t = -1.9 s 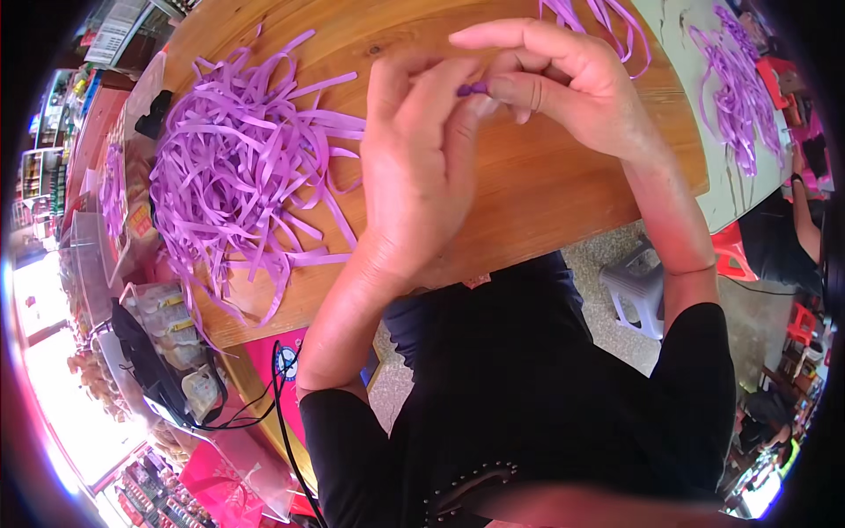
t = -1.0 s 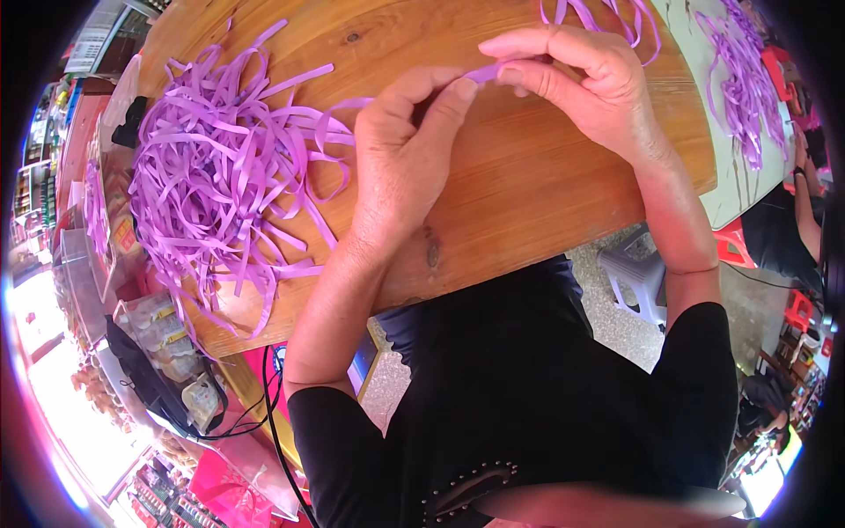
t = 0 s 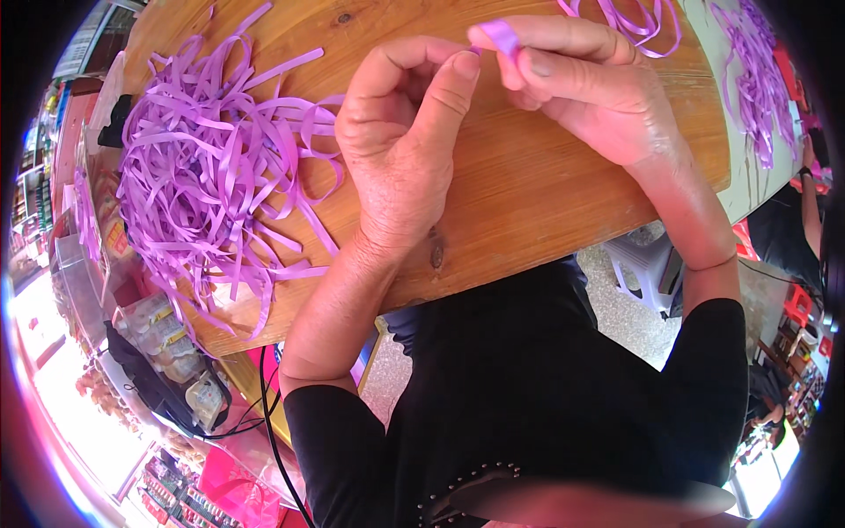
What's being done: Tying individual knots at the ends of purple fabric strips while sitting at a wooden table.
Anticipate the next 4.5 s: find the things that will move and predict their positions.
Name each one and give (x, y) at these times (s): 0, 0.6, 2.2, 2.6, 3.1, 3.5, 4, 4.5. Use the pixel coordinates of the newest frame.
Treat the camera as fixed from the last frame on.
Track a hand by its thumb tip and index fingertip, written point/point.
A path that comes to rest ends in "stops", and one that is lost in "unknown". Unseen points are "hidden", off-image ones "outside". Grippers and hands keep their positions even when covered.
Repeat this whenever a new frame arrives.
purple fabric strip with plastic clasps: (491, 40) (467, 56) (472, 65) (497, 63) (473, 67) (480, 65) (483, 77) (479, 78)
left hand: (470, 67)/(461, 58) (481, 75)/(469, 67) (475, 70)/(473, 64) (463, 68)/(477, 55) (447, 69)/(474, 67) (460, 78)/(480, 69) (488, 95)/(480, 67) (480, 99)/(473, 71)
right hand: (551, 72)/(494, 39) (511, 72)/(478, 34) (526, 83)/(527, 63) (557, 99)/(546, 86) (531, 66)/(516, 37) (543, 79)/(531, 55) (538, 80)/(532, 71) (538, 101)/(529, 86)

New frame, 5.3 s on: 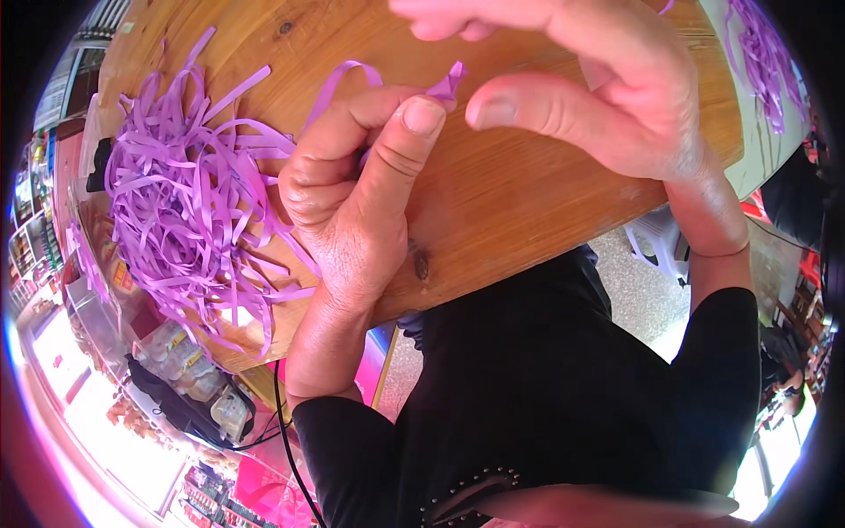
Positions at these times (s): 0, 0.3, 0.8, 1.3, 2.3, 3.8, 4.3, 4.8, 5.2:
purple fabric strip with plastic clasps: (442, 87) (353, 63) (433, 95) (413, 86) (436, 25) (450, 43) (376, 34) (372, 37) (383, 34)
left hand: (420, 114)/(418, 101) (433, 116)/(436, 106) (403, 118)/(391, 112) (359, 107)/(381, 107) (77, 279)/(87, 260) (417, 65)/(414, 55) (357, 60)/(349, 49) (364, 53)/(360, 45) (372, 49)/(374, 49)
right hand: (483, 93)/(433, 1) (474, 81)/(441, 85) (510, 107)/(502, 67) (468, 61)/(453, 24) (545, 6)/outside (542, 7)/outside outside unknown

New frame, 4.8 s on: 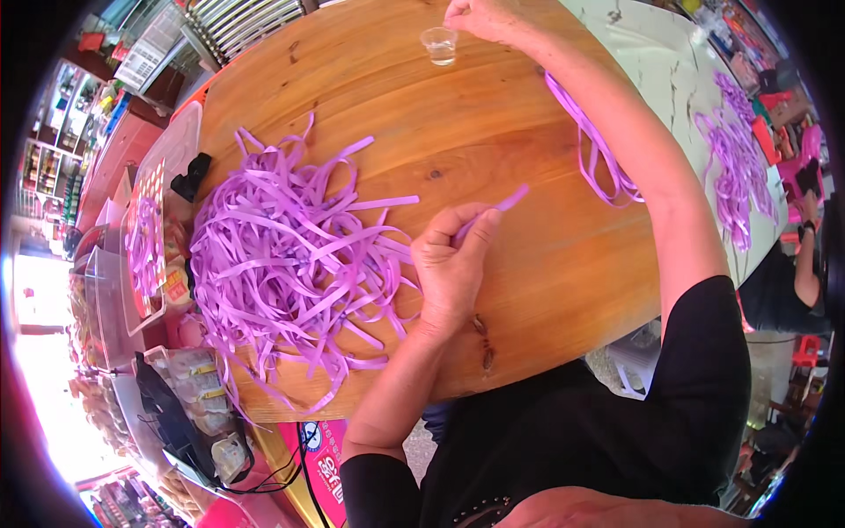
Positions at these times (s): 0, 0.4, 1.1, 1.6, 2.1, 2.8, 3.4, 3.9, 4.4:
purple fabric strip with plastic clasps: (499, 207) (505, 207) (484, 189) (479, 193) (494, 203) (505, 190) (502, 204) (512, 208) (511, 218)
left hand: (492, 215)/(491, 209) (497, 214)/(497, 214) (468, 200)/(470, 200) (468, 204)/(467, 198) (478, 206)/(476, 201) (483, 206)/(481, 199) (507, 215)/(504, 209) (509, 222)/(508, 213) (505, 221)/(509, 215)
right hand: (483, 10)/(487, 13) (460, 28)/(466, 23) (452, 24)/(456, 19) (501, 202)/(482, 180) (521, 212)/(509, 202) (526, 211)/(496, 184) (523, 214)/(516, 198) (529, 232)/(535, 220) (528, 233)/(515, 216)

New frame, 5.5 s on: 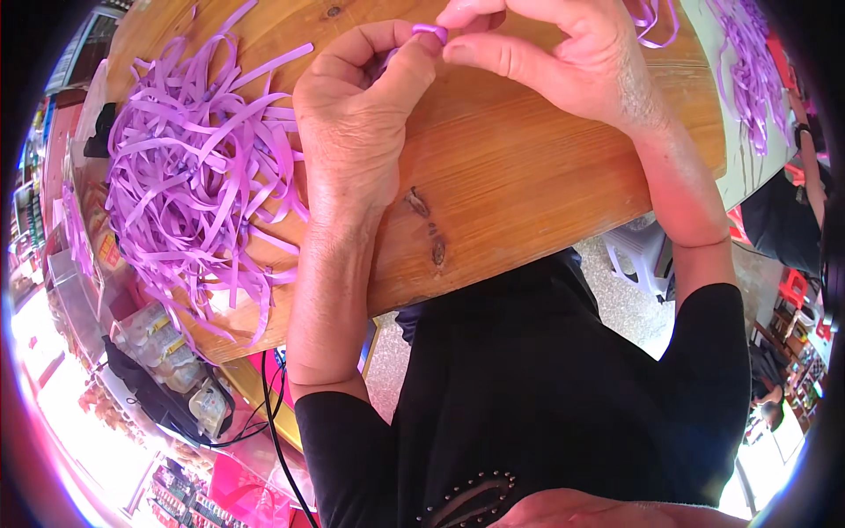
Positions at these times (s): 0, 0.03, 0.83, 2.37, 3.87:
purple fabric strip with plastic clasps: (428, 32) (429, 31) (434, 21) (419, 126) outside
left hand: (434, 39)/(429, 34) (436, 39)/(430, 33) (419, 32)/(427, 25) (448, 43)/(450, 32) (245, 148)/(236, 126)
right hand: (469, 45)/(473, 13) (462, 41)/(466, 13) (484, 18)/outside (474, 36)/outside unknown

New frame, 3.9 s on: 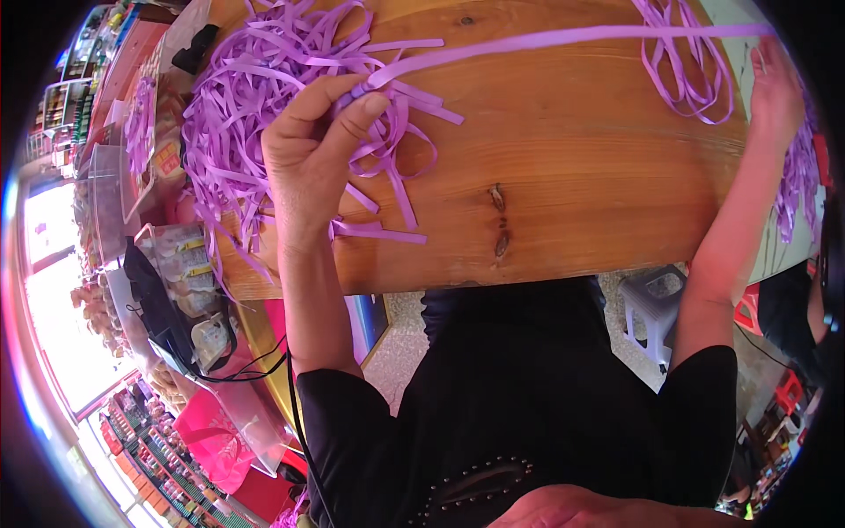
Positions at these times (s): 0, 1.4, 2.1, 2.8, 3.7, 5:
purple fabric strip with plastic clasps: (554, 38) (546, 99) (534, 103) (533, 110) (524, 154) (590, 153)
left hand: (376, 100)/(373, 80) (291, 168)/(301, 173) (229, 194)/(241, 186) (213, 196)/(223, 187) (292, 114)/(314, 117) (546, 120)/(537, 77)

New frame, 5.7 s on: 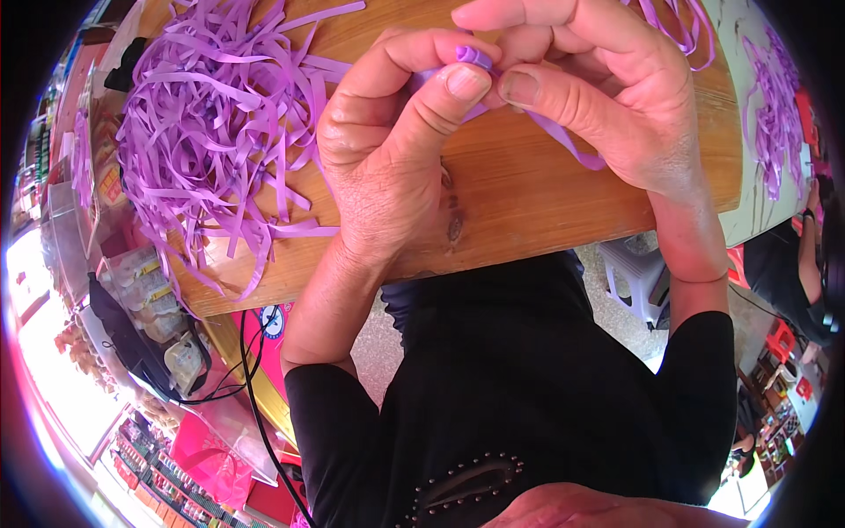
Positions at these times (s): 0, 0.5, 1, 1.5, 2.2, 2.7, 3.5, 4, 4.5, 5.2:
purple fabric strip with plastic clasps: (552, 129) (485, 100) (504, 90) (546, 105) (492, 57) (532, 140) (478, 147) (505, 155) (497, 157) (509, 150)
left hand: (455, 74)/(471, 50) (409, 62)/(411, 7) (415, 74)/(439, 32) (478, 70)/(479, 15) (393, 30)/(428, 7) (423, 46)/(450, 12) (263, 33)/(324, 9) (500, 85)/(496, 25) (480, 79)/(480, 49) (444, 44)/(446, 7)
right hand: (532, 81)/outside (511, 69)/(485, 2) (529, 53)/outside (518, 52)/outside (517, 35)/(514, 1) (474, 72)/(448, 69) (562, 56)/outside (560, 77)/outside (562, 67)/outside (567, 53)/outside

